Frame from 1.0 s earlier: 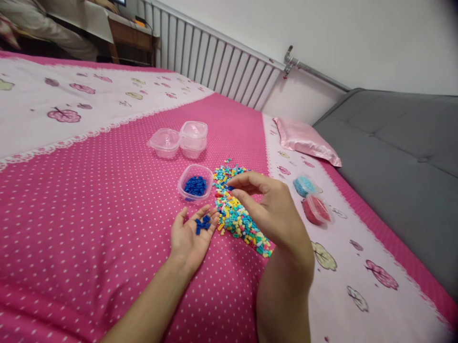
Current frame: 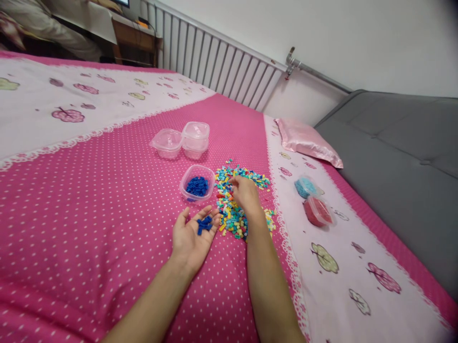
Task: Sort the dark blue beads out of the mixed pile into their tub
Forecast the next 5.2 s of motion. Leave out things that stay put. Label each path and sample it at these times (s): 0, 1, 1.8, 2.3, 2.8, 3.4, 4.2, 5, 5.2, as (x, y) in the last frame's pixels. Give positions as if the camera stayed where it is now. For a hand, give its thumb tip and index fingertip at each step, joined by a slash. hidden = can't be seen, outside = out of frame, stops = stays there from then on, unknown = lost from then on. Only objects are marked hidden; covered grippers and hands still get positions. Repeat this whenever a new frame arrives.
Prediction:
right hand: (235, 186)/(229, 182) (234, 186)/(231, 186) (237, 183)/(231, 180) (241, 181)/(232, 177) (234, 188)/(232, 184) (234, 190)/(230, 188) (239, 180)/(237, 178) (238, 186)/(234, 183) (234, 191)/(229, 188)

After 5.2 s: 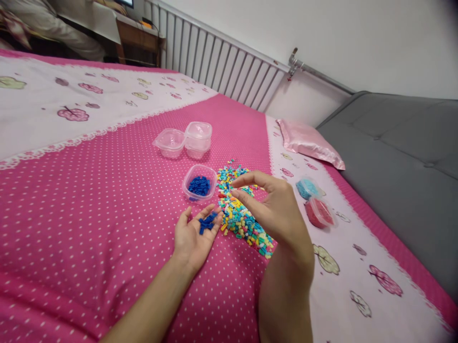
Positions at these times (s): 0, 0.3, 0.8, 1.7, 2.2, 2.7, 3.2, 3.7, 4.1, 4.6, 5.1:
handful of dark blue beads: (207, 223) (207, 223) (207, 223) (207, 223) (207, 223) (207, 223) (206, 224) (206, 224) (207, 223) (206, 225) (204, 238)
dark blue bead: hidden hidden hidden hidden (239, 173) (246, 166) (219, 198) hidden hidden hidden hidden
left hand: (194, 210)/(209, 205) (193, 210)/(210, 207) (193, 210)/(208, 207) (194, 210)/(208, 206) (194, 210)/(210, 207) (194, 210)/(209, 206) (194, 209)/(208, 205) (196, 211)/(208, 207) (197, 211)/(208, 206) (202, 214)/(209, 211) (205, 222)/(207, 218)
right hand: (237, 190)/(232, 187) (249, 179)/(242, 175) (231, 187)/(225, 181) (235, 182)/(232, 179) (241, 172)/(242, 171) (245, 163)/(245, 166) (219, 196)/(216, 198) (222, 190)/(213, 184) (214, 195)/(203, 198) (219, 192)/(210, 188) (196, 213)/(191, 212)

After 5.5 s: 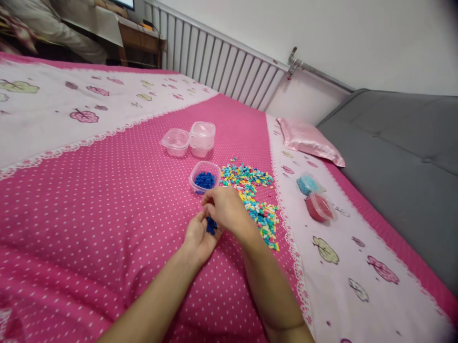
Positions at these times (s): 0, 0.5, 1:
handful of dark blue beads: (211, 225) (209, 222) (194, 168)
left hand: (210, 212)/(212, 208) (213, 212)/(215, 210) (193, 157)/(200, 157)
right hand: (207, 206)/(201, 206) (271, 228)/(268, 217) (322, 273)/(327, 264)

